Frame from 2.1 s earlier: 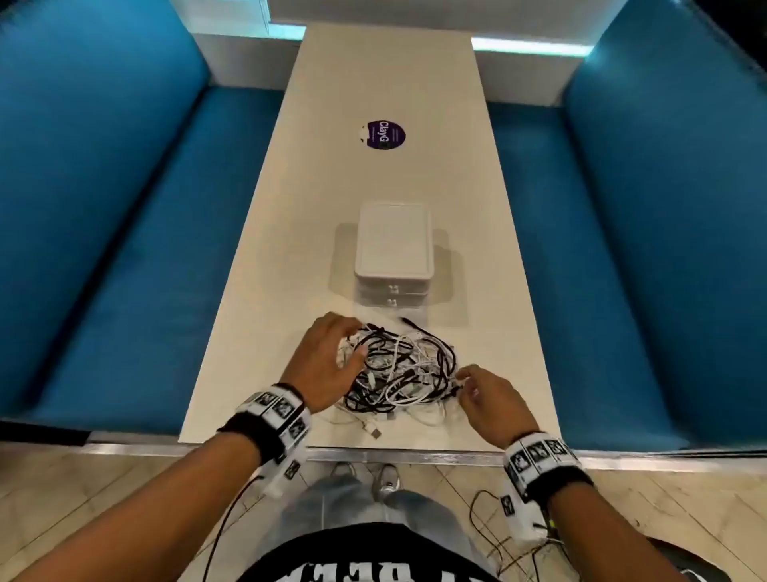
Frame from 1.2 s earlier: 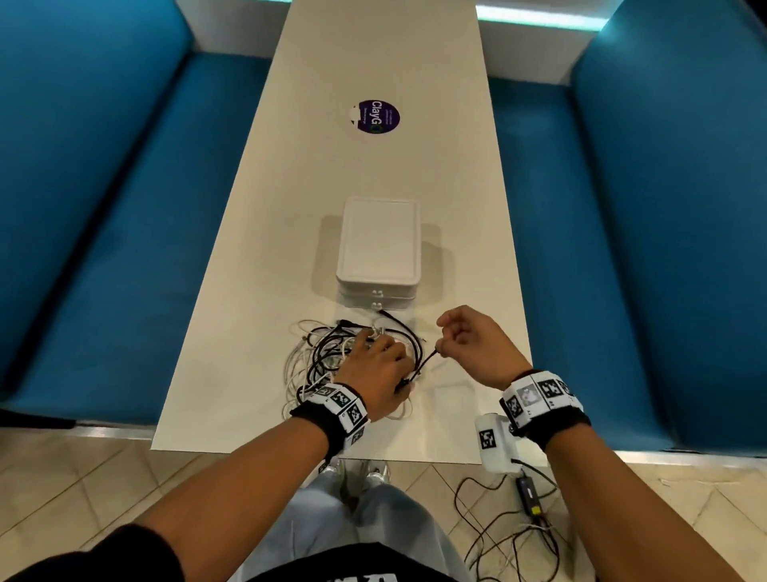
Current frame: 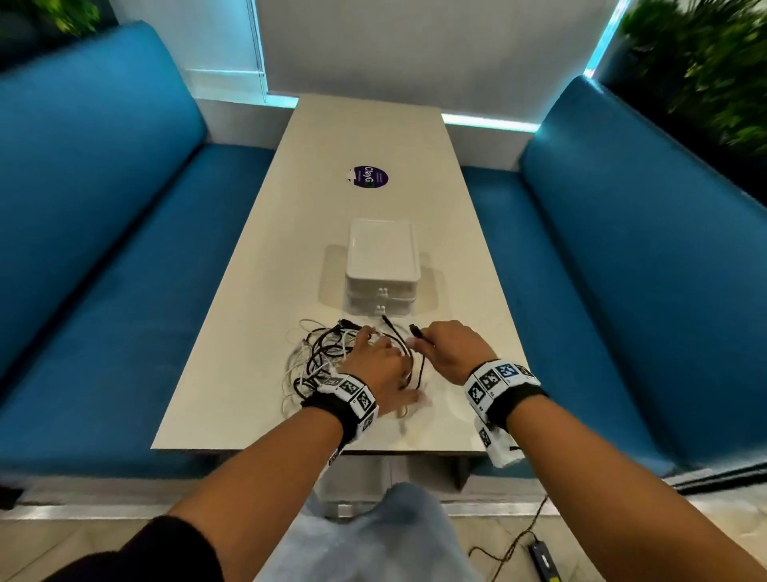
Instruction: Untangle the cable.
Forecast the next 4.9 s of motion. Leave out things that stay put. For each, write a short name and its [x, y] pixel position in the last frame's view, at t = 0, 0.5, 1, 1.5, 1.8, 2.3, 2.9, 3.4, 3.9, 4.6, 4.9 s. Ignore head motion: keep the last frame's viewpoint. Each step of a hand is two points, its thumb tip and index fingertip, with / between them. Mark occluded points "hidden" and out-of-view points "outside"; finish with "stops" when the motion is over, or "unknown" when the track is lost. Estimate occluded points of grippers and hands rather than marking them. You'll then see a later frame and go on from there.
tangle of black and white cables: [345, 362] [340, 361] [325, 363] stops
black USB cable: [422, 358] [404, 340] [436, 368] [406, 383] [404, 362] [422, 379] [401, 362] [404, 361] [447, 367] [458, 365] [443, 368]
left hand: [423, 392]/[397, 381] [402, 378]/[399, 369] [383, 383]/[385, 370] [382, 384]/[386, 363] [376, 391]/[395, 335] [398, 384]/[383, 378] [389, 386]/[395, 371] [382, 365]/[394, 363] [378, 375]/[379, 368] [377, 374]/[381, 371] [379, 376]/[377, 366]
right hand: [408, 339]/[432, 358] [405, 338]/[412, 351] [448, 349]/[449, 352] [403, 353]/[407, 371] [404, 341]/[397, 356] [429, 373]/[434, 377] [405, 367]/[401, 369] [398, 367]/[400, 373] [469, 363]/[472, 371] [400, 372]/[403, 376] [459, 361]/[458, 362]

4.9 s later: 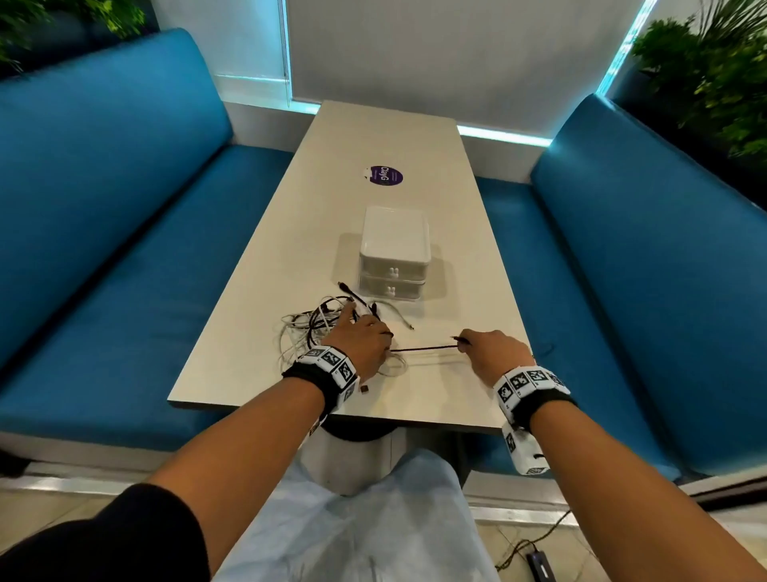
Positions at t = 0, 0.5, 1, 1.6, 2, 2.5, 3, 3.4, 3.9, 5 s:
tangle of black and white cables: [333, 331] [335, 331] [333, 330] [331, 334] [334, 331] [347, 338] [364, 341] [352, 327] [365, 331] [366, 338]
black USB cable: [448, 347] [471, 339] [473, 319] [477, 316] [473, 301] [467, 296] [469, 293] [471, 295] [466, 293] [458, 288]
left hand: [386, 349]/[385, 342] [384, 347]/[389, 343] [385, 348]/[381, 348] [377, 349]/[375, 354] [381, 347]/[377, 351] [385, 359]/[387, 343] [375, 360]/[377, 321] [387, 363]/[399, 337] [393, 352]/[393, 340] [363, 324]/[372, 322]
right hand: [465, 340]/[463, 343] [403, 353]/[404, 354] [433, 343]/[437, 347] [407, 345]/[403, 332] [396, 351]/[399, 356] [421, 351]/[420, 360] [425, 345]/[424, 348] [413, 342]/[418, 349] [429, 342]/[441, 353] [406, 337]/[418, 344]

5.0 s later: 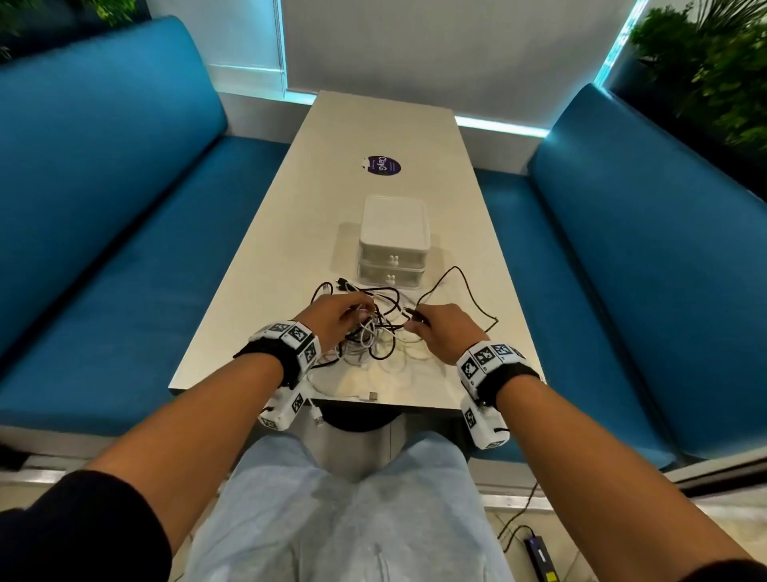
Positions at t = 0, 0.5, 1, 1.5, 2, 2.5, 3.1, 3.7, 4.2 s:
tangle of black and white cables: [367, 325] [368, 324] [370, 317] [375, 317] [368, 321] [365, 319] [379, 320] stops
black USB cable: [459, 274] [457, 273] [455, 269] [438, 275] stops
left hand: [364, 311]/[373, 309] [373, 299]/[354, 295] [357, 310]/[355, 308] [373, 304]/[361, 296] [337, 367]/[373, 294] [324, 339]/[337, 295] [395, 333]/[397, 312] [396, 310]/[398, 305] [353, 295]/[369, 284]
right hand: [407, 323]/[418, 331] [409, 313]/[417, 322] [407, 315]/[420, 326] [395, 313]/[425, 326] [404, 316]/[421, 324] [410, 324]/[423, 330] [425, 319]/[430, 328] [415, 323]/[423, 328] [426, 322]/[430, 332]

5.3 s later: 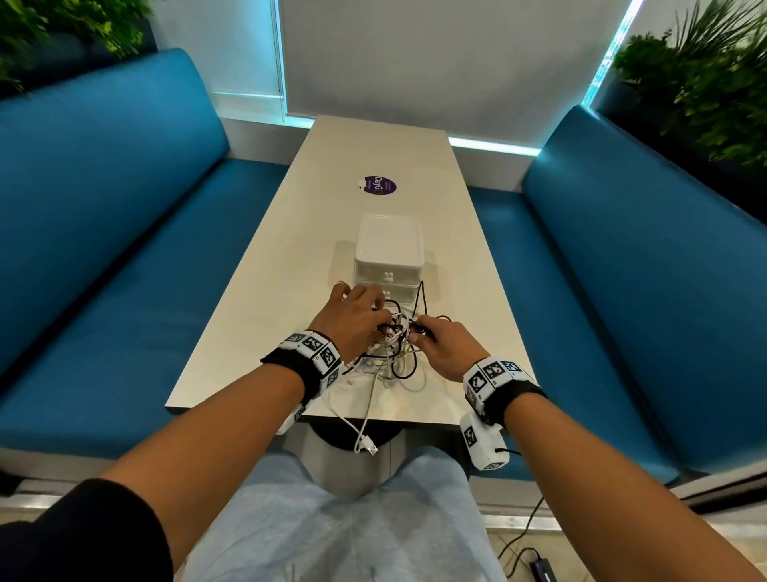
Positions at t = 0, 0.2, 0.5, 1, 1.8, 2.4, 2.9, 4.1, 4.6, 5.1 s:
tangle of black and white cables: [385, 338] [385, 338] [376, 339] [385, 342] [377, 336] [367, 331] [365, 329] [348, 328] stops
black USB cable: [423, 298] [422, 297] [426, 300] [423, 306] [426, 331] [430, 339] [441, 337] [487, 343] [577, 377] [537, 369]
left hand: [380, 335]/[382, 321] [371, 323]/[374, 318] [356, 313]/[355, 297] [391, 317]/[391, 320] [362, 273]/[351, 279] [404, 353]/[424, 338] [415, 358]/[410, 346] [387, 339]/[388, 337] [387, 338]/[384, 343] [379, 337]/[384, 312]
right hand: [412, 335]/[414, 337] [415, 330]/[414, 337] [429, 340]/[431, 349] [418, 337]/[421, 343] [423, 339]/[425, 344] [430, 343]/[424, 361] [431, 348]/[426, 365] [421, 338]/[424, 341] [525, 362]/[525, 367] [460, 338]/[455, 340]

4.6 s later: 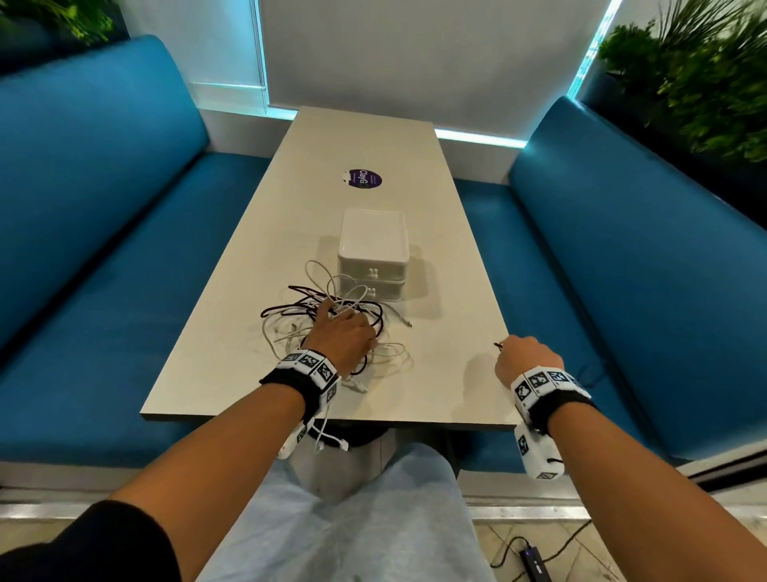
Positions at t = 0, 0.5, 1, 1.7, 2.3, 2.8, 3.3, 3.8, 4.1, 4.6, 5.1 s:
black USB cable: [563, 372] [524, 365] [510, 370] [511, 363] [504, 372] [510, 368] [521, 370] [518, 364] [529, 362] [535, 368] [507, 360]
thin white cable: hidden hidden hidden hidden hidden hidden hidden hidden [412, 344] [419, 336] [384, 343]
left hand: [372, 336]/[369, 342] [363, 336]/[368, 310] [315, 336]/[335, 324] [301, 359]/[292, 307] [328, 378]/[324, 363] [362, 347]/[348, 352] [373, 330]/[372, 336] [401, 328]/[397, 324] [388, 349]/[387, 352] [378, 359]/[387, 355] [378, 366]/[381, 360]
right hand: [512, 357]/[512, 363] [446, 334]/[441, 336] [371, 346]/[370, 338] [394, 355]/[394, 344] [372, 349]/[378, 361] [401, 339]/[398, 347] [419, 327]/[404, 338] [409, 311]/[407, 330] [427, 329]/[426, 333] [437, 328]/[432, 333] [378, 324]/[379, 341]

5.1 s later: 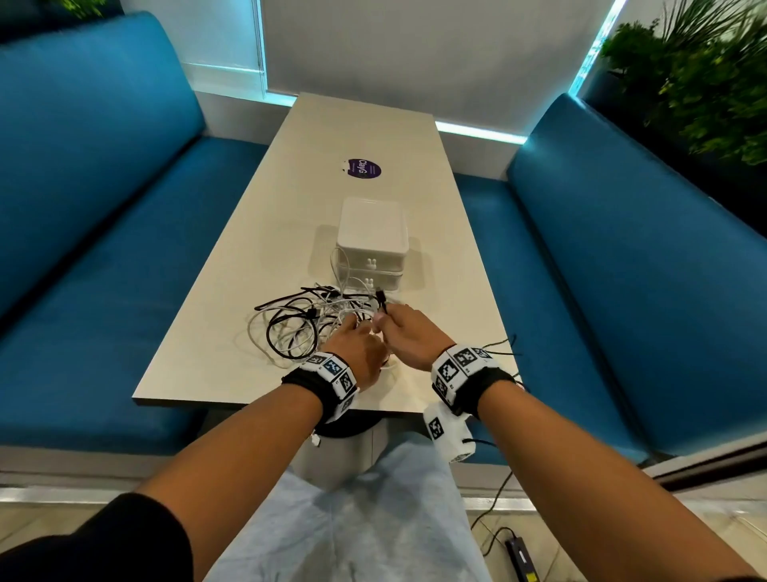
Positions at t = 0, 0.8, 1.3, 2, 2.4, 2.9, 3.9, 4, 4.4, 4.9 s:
black USB cable: [503, 353] [508, 353] [527, 353] [523, 366] [490, 362] [526, 377] [513, 355] [526, 367] [513, 373] [501, 344]
thin white cable: [381, 332] [389, 323] [403, 334] [411, 352] [439, 339] [427, 356] [435, 350] [436, 351] [445, 335] [431, 342]
left hand: [374, 356]/[377, 350] [372, 325]/[387, 319] [383, 341]/[370, 337] [395, 358]/[384, 355] [386, 340]/[380, 341] [377, 352]/[367, 351] [354, 358]/[351, 357] [353, 358]/[354, 359] [361, 347]/[367, 347] [364, 347]/[356, 345]
right hand: [376, 313]/[376, 331] [393, 320]/[396, 326] [420, 331]/[426, 340] [426, 326]/[432, 336] [402, 342]/[404, 346] [450, 343]/[455, 344] [459, 344]/[466, 345] [456, 343]/[460, 345] [384, 348]/[381, 344] [443, 336]/[445, 344]

